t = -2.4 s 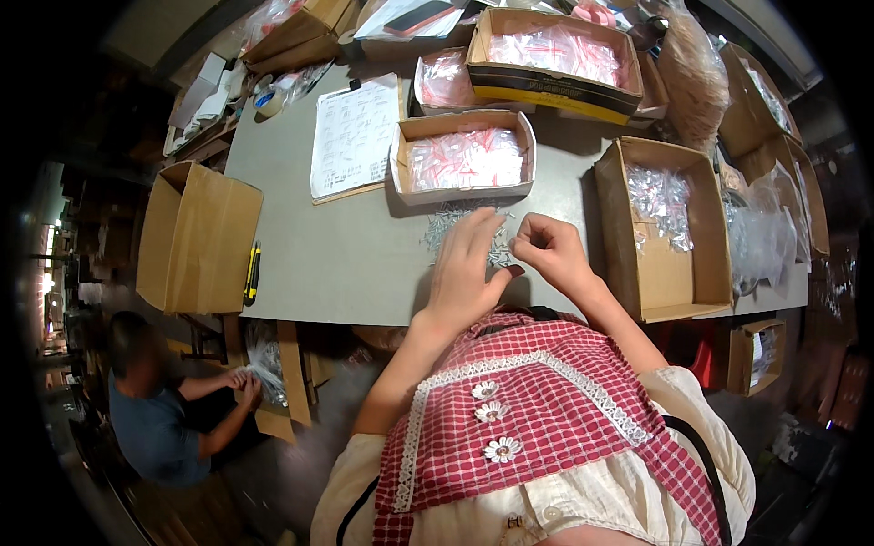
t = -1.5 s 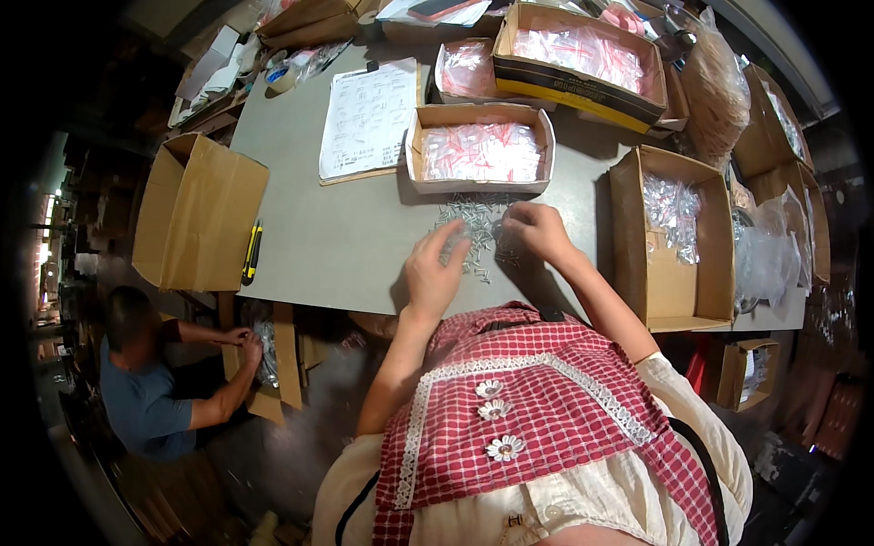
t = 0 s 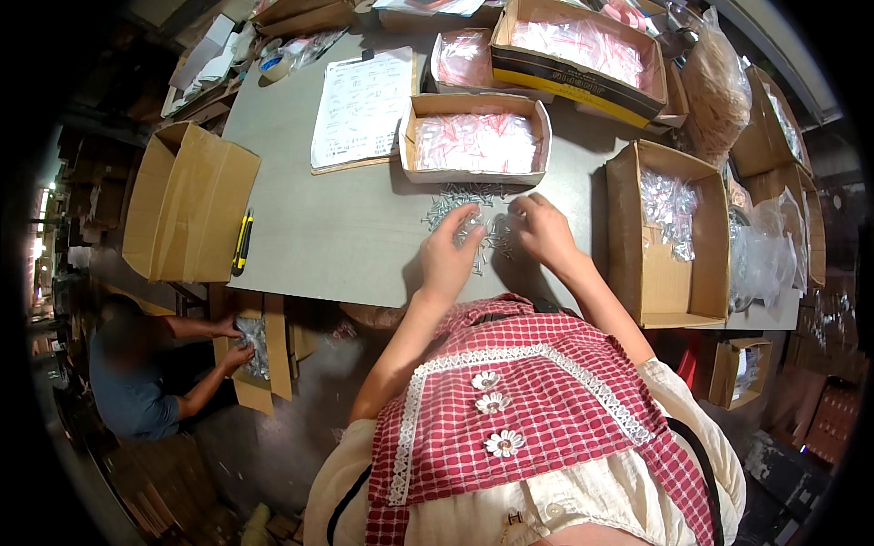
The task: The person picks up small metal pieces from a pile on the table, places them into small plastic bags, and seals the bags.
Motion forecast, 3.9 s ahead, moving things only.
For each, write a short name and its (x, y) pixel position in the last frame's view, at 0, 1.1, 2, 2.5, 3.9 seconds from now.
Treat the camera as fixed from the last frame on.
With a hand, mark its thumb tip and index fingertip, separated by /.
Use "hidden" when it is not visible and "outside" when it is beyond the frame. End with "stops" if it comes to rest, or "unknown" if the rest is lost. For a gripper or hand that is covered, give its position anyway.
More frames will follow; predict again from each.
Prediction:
small clear zip bag: (468, 228) (474, 233) (492, 246) (514, 240) hidden
left hand: (481, 229)/(474, 208) (484, 235)/(476, 212) (484, 229)/(485, 233) (519, 224)/(517, 231) (509, 207)/(508, 198)
right hand: (516, 223)/(515, 207) (517, 223)/(514, 207) (501, 230)/(499, 227) (534, 228)/(532, 240) (523, 228)/(523, 226)

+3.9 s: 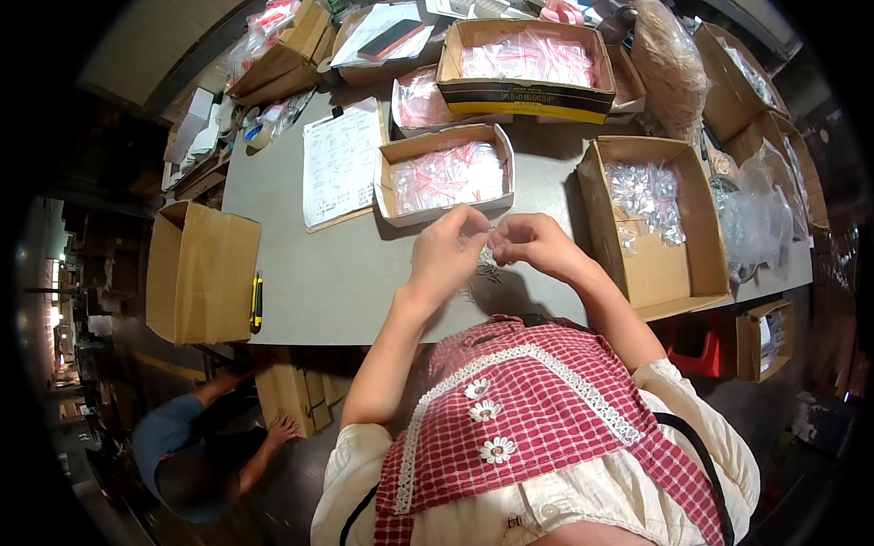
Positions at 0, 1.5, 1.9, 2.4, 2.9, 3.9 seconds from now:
small clear zip bag: (488, 248) (477, 262) (444, 268) (459, 274) (466, 274) (488, 295)
left hand: (481, 234)/(479, 226) (480, 266)/(474, 246) (460, 267)/(447, 254) (478, 276)/(463, 258) (477, 271)/(466, 256) (492, 301)/(479, 283)
right hand: (498, 251)/(498, 249) (490, 248)/(500, 257) (478, 278)/(476, 251) (497, 239)/(490, 243) (489, 260)/(477, 244) (504, 290)/(494, 279)

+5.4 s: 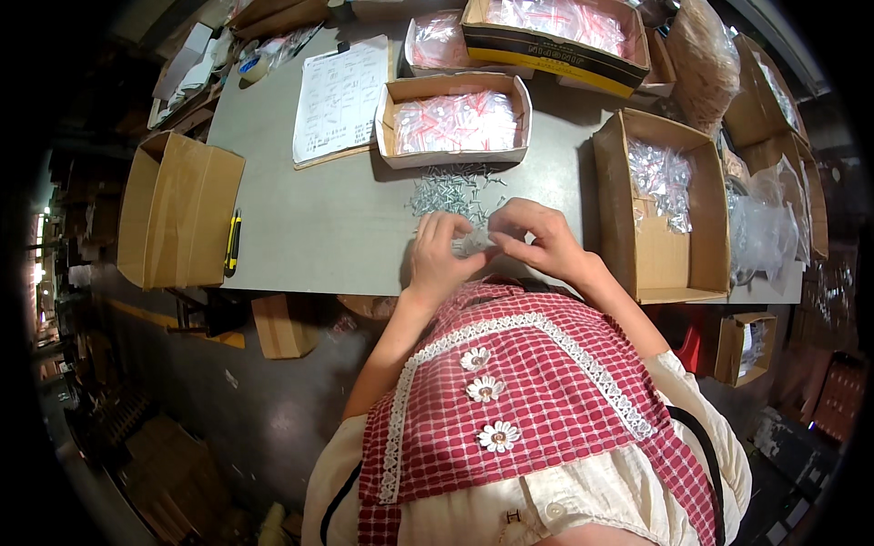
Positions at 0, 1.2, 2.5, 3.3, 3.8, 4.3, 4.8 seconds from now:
small clear zip bag: (472, 244) (489, 219) hidden hidden hidden hidden hidden
small clear zip bag: hidden hidden hidden (458, 113) (522, 180) (508, 227) (514, 227)
left hand: (485, 246)/(466, 231) (485, 200)/(486, 201) (472, 118)/(460, 127) (462, 114)/(458, 125) (509, 164)/(510, 167) (506, 208)/(504, 203) (513, 222)/(505, 223)
right hand: (499, 241)/(496, 228) (505, 215)/(504, 204) (580, 199)/(577, 195) (539, 195)/(536, 188) (531, 172)/(529, 164) (522, 226)/(527, 227) (510, 239)/(531, 239)

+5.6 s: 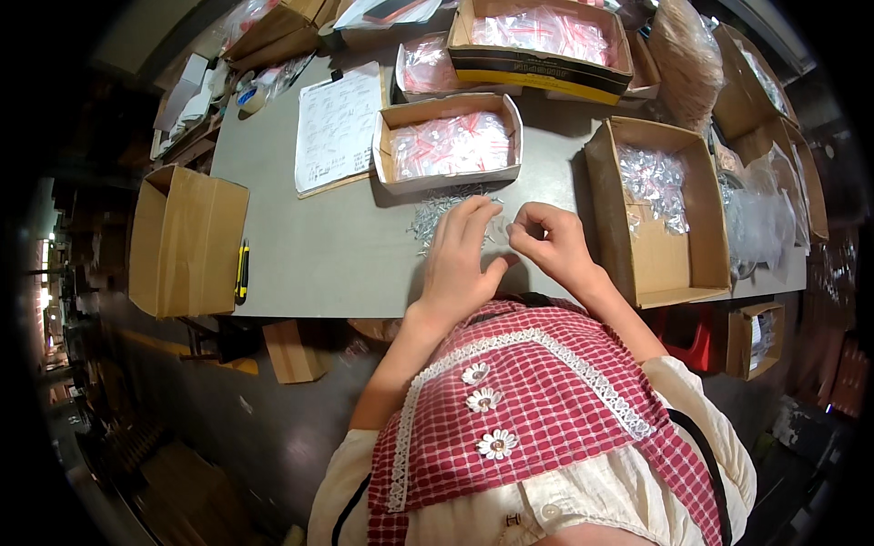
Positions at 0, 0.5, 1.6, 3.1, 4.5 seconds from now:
small clear zip bag: (497, 239) (438, 236) (476, 239) (471, 239) (608, 184)
left hand: (502, 245)/(498, 217) (455, 229)/(442, 211) (484, 244)/(478, 218) (472, 248)/(469, 219) (499, 162)/(493, 165)
right hand: (513, 233)/(521, 236) (490, 247)/(498, 216) (492, 232)/(483, 222) (478, 243)/(482, 235) (628, 194)/(624, 199)

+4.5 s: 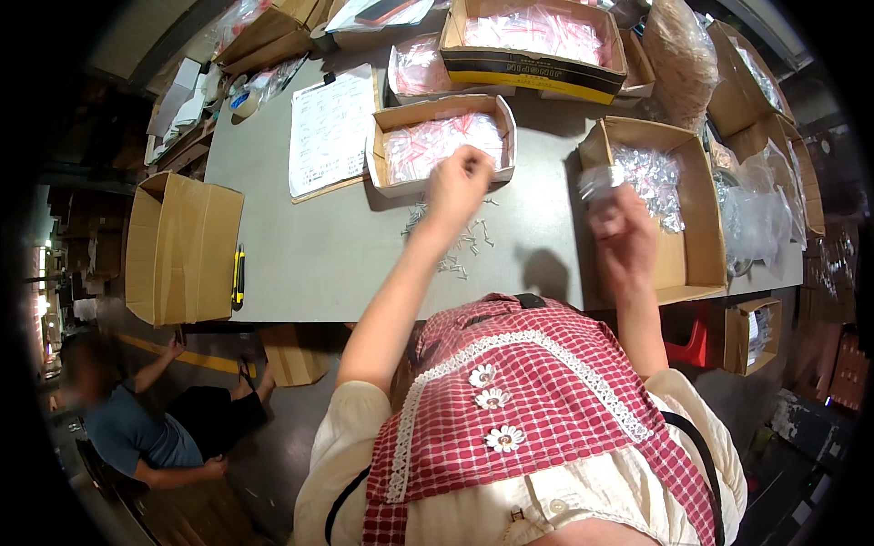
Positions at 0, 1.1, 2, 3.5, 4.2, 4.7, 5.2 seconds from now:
small clear zip bag: hidden (469, 217) (490, 239) (495, 258) (492, 269) (485, 266) (475, 259)
left hand: (490, 165)/(484, 168) (457, 212)/(461, 201) (487, 238)/(482, 253) (479, 247)/(476, 245) (489, 262)/(488, 272) (482, 259)/(485, 267) (474, 254)/(471, 256)
right hand: (620, 194)/(616, 199) (482, 207)/(480, 201) (488, 252)/(506, 250) (502, 255)/(501, 253) (482, 276)/(504, 275) (482, 276)/(498, 271) (476, 271)/(483, 254)

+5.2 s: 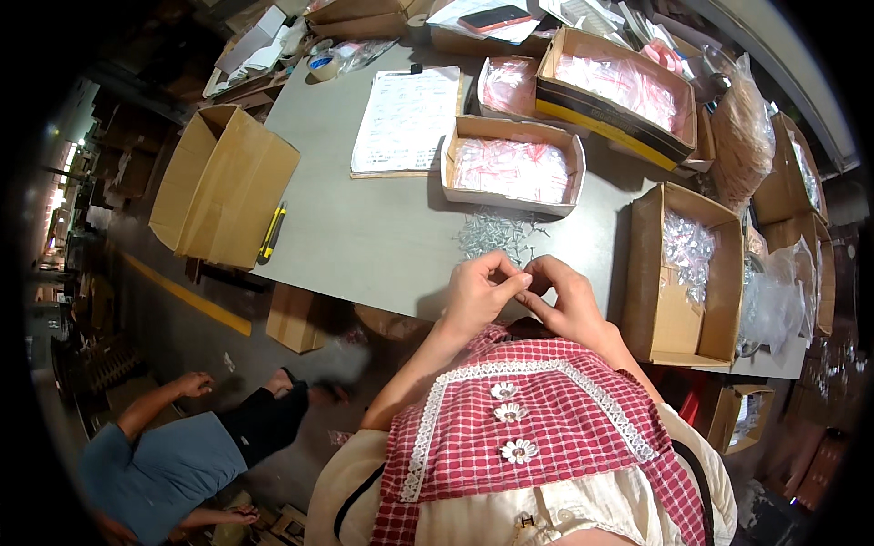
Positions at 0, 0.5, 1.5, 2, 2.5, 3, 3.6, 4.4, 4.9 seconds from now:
small clear zip bag: (523, 280) (522, 282) (524, 281) (525, 280) (527, 283) (532, 269) (495, 254) (478, 255) (503, 260)
left hand: (523, 276)/(519, 277) (517, 273)/(521, 273) (520, 276)/(516, 279) (522, 274)/(519, 276) (520, 283)/(515, 283) (527, 281)/(539, 249) (510, 259)/(500, 238) (493, 257)/(482, 240) (516, 267)/(510, 248)
right hand: (522, 292)/(531, 277) (529, 284)/(535, 280) (533, 283)/(536, 279) (531, 281)/(535, 280) (532, 282)/(537, 280) (542, 271)/(544, 274) (526, 176)/(535, 162) (540, 222)/(532, 227) (559, 244)/(550, 235)

